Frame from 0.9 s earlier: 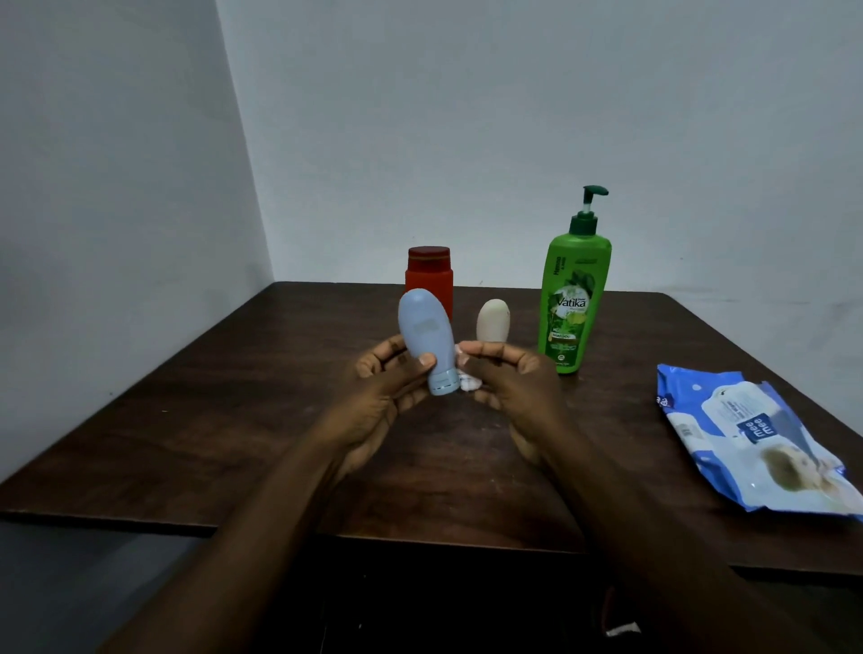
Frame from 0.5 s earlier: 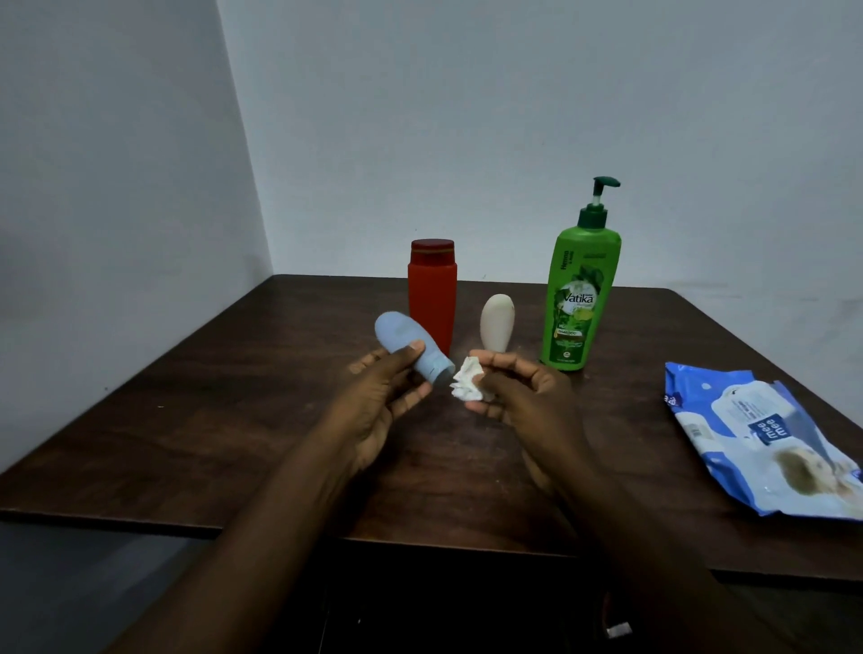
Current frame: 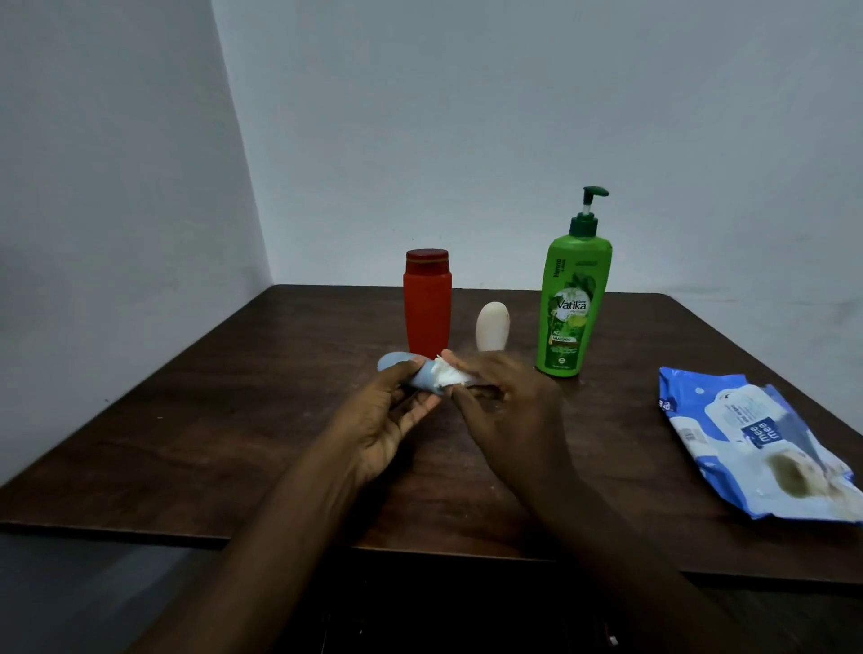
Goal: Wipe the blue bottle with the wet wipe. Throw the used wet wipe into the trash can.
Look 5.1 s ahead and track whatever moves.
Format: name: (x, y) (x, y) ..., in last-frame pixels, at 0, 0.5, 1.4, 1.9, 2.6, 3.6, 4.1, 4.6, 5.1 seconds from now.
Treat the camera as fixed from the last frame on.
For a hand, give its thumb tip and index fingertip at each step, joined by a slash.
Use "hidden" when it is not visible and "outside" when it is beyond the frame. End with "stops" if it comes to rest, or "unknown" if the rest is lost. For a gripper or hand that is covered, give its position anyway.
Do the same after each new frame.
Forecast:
small light blue bottle: (414, 371) (415, 369) (413, 371) (398, 334) (354, 339) (366, 338) stops
crumpled white wet wipe: (449, 373) (469, 367) (476, 396) (443, 371) (412, 375) (417, 379) (420, 376) (472, 352) (509, 391)
left hand: (425, 367)/(419, 368) (431, 374)/(422, 368) (422, 371)/(407, 360) (401, 352)/(389, 308) (356, 353)/(345, 320) (368, 353)/(359, 325) (330, 338)/(324, 309) (441, 353)/(444, 336) (497, 392)/(494, 367)
right hand: (457, 383)/(453, 347) (459, 372)/(456, 349) (463, 397)/(461, 384) (421, 381)/(426, 370) (394, 377)/(402, 368) (401, 381)/(404, 371) (403, 376)/(408, 367) (469, 350)/(463, 338) (508, 391)/(507, 376)

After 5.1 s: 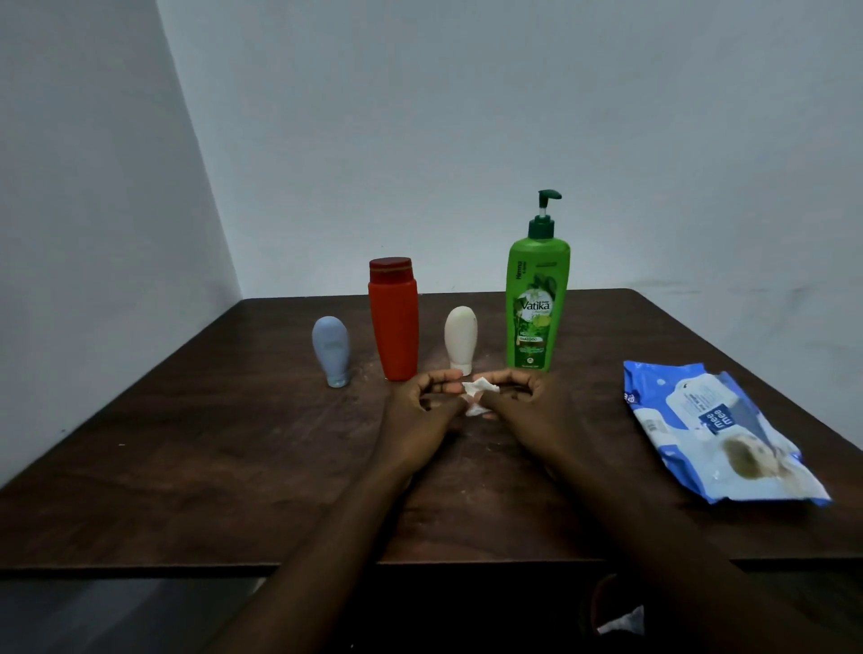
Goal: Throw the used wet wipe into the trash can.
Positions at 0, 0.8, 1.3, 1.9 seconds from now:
crumpled white wet wipe: (477, 395) (558, 433) (804, 606) (759, 635)
left hand: (466, 397)/(462, 372) (547, 434)/(551, 421) (782, 604)/(798, 591) (714, 624)/(727, 613)
right hand: (476, 395)/(474, 380) (579, 428)/(559, 408) (811, 585)/(799, 558) (776, 633)/(772, 619)

